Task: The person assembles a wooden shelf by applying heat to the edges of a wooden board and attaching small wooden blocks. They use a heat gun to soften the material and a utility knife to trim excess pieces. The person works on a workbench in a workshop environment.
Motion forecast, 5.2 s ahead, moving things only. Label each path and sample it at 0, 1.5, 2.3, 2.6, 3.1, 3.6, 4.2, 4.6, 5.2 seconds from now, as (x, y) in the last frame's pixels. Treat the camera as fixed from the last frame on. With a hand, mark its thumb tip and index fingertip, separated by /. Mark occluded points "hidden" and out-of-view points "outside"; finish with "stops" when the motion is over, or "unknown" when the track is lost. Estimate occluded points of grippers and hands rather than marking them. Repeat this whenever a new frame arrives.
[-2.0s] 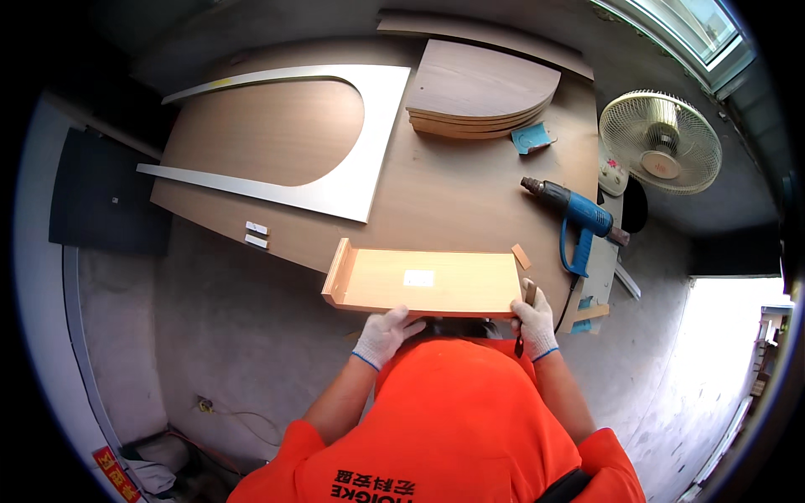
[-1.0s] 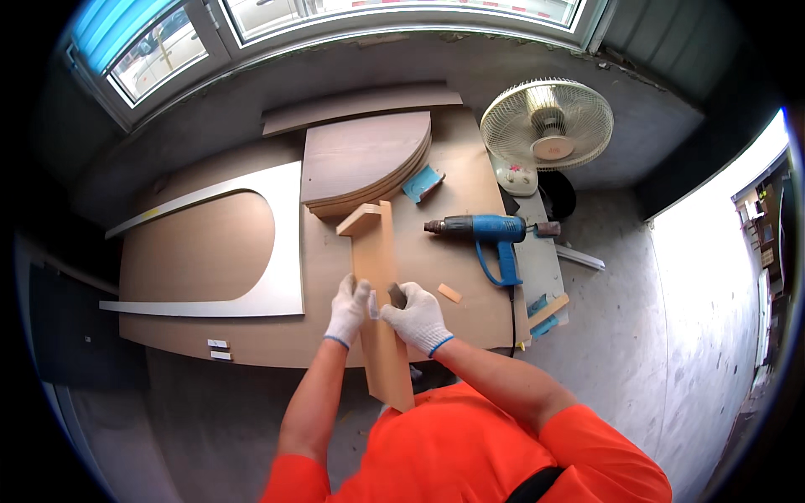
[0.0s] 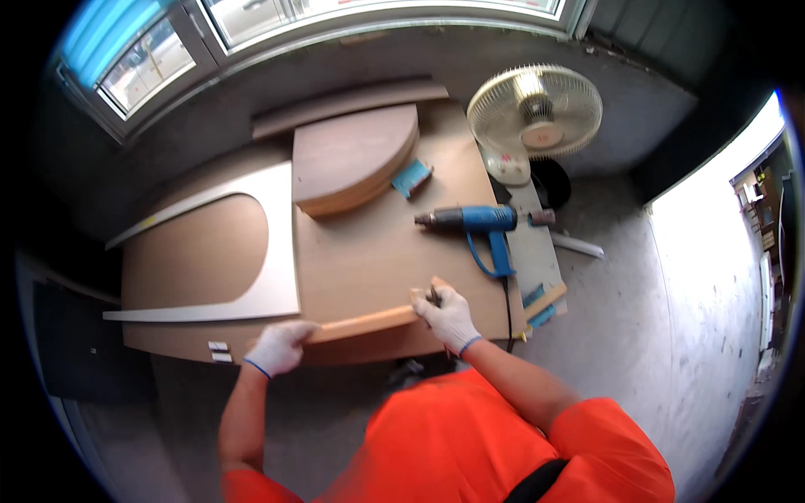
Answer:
wooden board with end block: (365, 327) (338, 331) stops
slotted metal blade: (434, 297) (471, 295) (474, 302) stops
short tan edge-banding strip: hidden (458, 307) (429, 331) (434, 328) (438, 322) (441, 311) (437, 268) (440, 269) (434, 276)
blue heat gun: (478, 219) (478, 219) (474, 219) (510, 217) (549, 261) (539, 249) (492, 251) stops
left hand: (301, 341)/(315, 329) (456, 327)/(441, 320) (427, 342)/(419, 340) (431, 338)/(423, 336) (435, 334)/(427, 332) (439, 320)/(433, 322) (436, 276)/(429, 279) (441, 278)/(433, 278) (437, 281)/(425, 279)
right hand: (416, 300)/(425, 302) (462, 304)/(463, 301) (489, 261)/(503, 246) (521, 258)/(526, 251) (558, 288)/(563, 289) (551, 272)/(559, 262) (511, 284)/(508, 276) stops

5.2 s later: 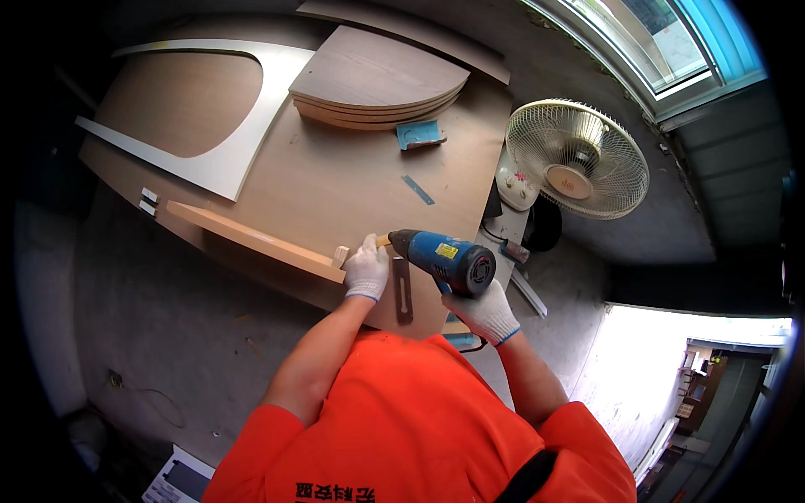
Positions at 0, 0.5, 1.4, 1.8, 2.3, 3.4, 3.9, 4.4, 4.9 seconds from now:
wooden board with end block: (254, 240) (254, 240) (254, 240) (271, 230) (340, 204) stops
short tan edge-banding strip: (382, 240) (390, 247) hidden hidden (338, 228) (287, 255) stops
blue heat gun: (444, 257) (461, 264) (322, 325) (313, 335) (330, 335) (288, 294) stops
left hand: (382, 247)/(373, 237) (386, 255)/(378, 255) (269, 266)/(269, 262) (262, 243)/(262, 240) (328, 216)/(328, 214) (277, 254)/(280, 248) (273, 255)/(277, 250) (272, 252)/(275, 242) (273, 253)/(275, 243)
right hand: (448, 298)/(450, 287) (460, 305)/(462, 294) (332, 362)/(342, 348) (314, 373)/(329, 361) (322, 370)/(339, 358) (282, 332)/(304, 316) (284, 336)/(303, 321) stops

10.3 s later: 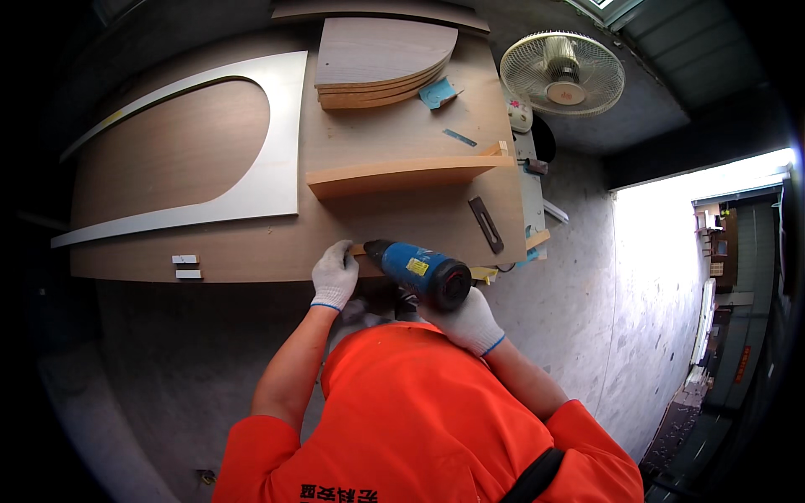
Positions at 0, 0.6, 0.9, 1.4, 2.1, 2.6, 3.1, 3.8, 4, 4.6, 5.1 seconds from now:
short tan edge-banding strip: (358, 250) (363, 248) (365, 251) (365, 250) (361, 251) (364, 255) (358, 249) (359, 251) (364, 255) (481, 187) (486, 164)
blue heat gun: (419, 268) (423, 272) (427, 272) (426, 271) (419, 270) (428, 273) (432, 273) (513, 256) (539, 235) (536, 154) (575, 125)
left hand: (348, 254)/(349, 244) (348, 253)/(349, 243) (350, 255)/(350, 245) (353, 252)/(352, 245) (350, 250)/(351, 243) (350, 253)/(351, 246) (344, 252)/(344, 243) (345, 255)/(342, 246) (350, 259)/(350, 250) (464, 194)/(465, 183) (501, 172)/(502, 153)
right hand: (420, 308)/(426, 293) (426, 310)/(431, 299) (428, 311)/(434, 298) (428, 311)/(432, 295) (425, 311)/(429, 296) (429, 311)/(433, 295) (433, 314)/(436, 295) (522, 283)/(519, 284) (526, 268)/(521, 269) (535, 180)/(538, 178) (537, 159)/(539, 157)

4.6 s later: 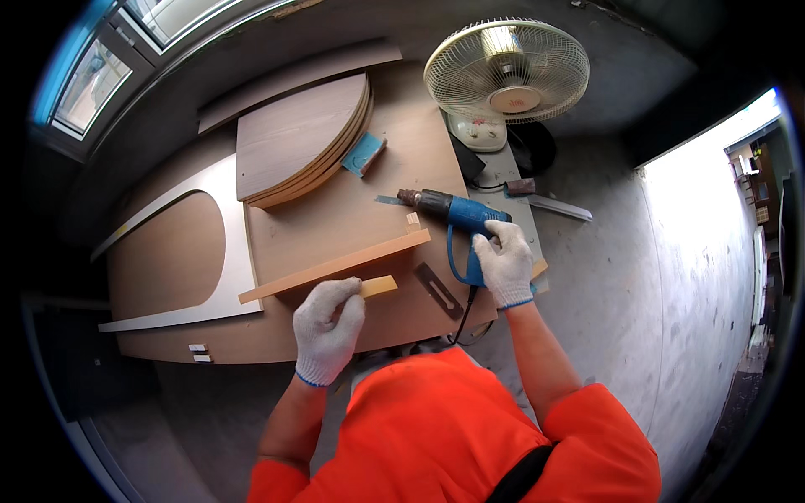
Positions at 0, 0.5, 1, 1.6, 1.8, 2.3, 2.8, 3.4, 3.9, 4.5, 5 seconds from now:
short tan edge-banding strip: (377, 285) (400, 244) (418, 212) stops
left hand: (356, 300)/(356, 287) (391, 268)/(394, 242) (404, 215)/(399, 204) (408, 206)/(406, 210) (409, 207)/(406, 212) (406, 207)/(405, 211) (409, 207)/(406, 212) (409, 209)/(405, 212) (401, 206)/(394, 198) (405, 264)/(394, 246) (405, 261)/(392, 251)
right hand: (476, 238)/(487, 231) (434, 241)/(436, 237) (420, 195)/(418, 201) (416, 201)/(415, 206) (418, 205)/(417, 208) (426, 220)/(428, 223) (425, 227)/(427, 230) (418, 221)/(421, 220) (420, 229)/(422, 221) (418, 222)/(421, 222) (420, 231)/(423, 222)

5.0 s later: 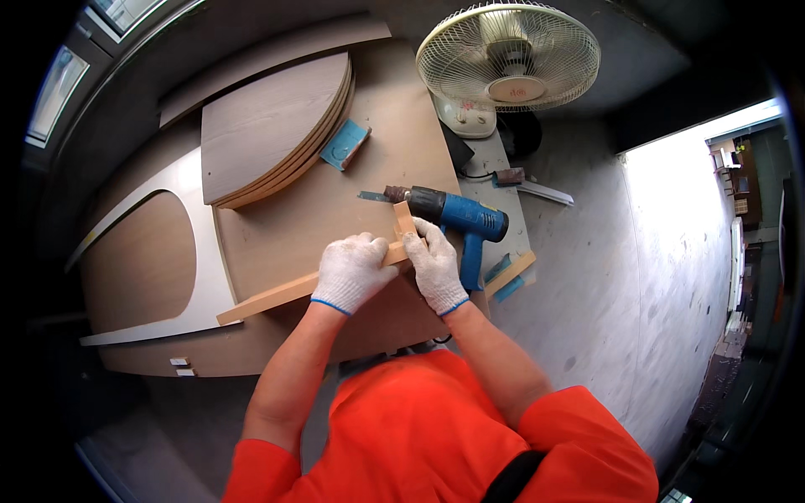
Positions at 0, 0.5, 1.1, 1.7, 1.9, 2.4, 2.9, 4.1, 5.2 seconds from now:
left hand: (392, 269)/(376, 258) (392, 269)/(377, 259) (397, 262)/(398, 242) (394, 262)/(401, 247) (395, 260)/(404, 244) (396, 264)/(408, 246) (397, 264)/(408, 245) (403, 259)/(388, 247) (407, 257)/(388, 251)
right hand: (408, 236)/(409, 223) (414, 234)/(410, 226) (422, 234)/(419, 236) (422, 234)/(418, 236) (416, 228)/(417, 232) (418, 243)/(418, 243) (420, 239)/(416, 240) (406, 201)/(412, 207) (376, 183)/(399, 149)

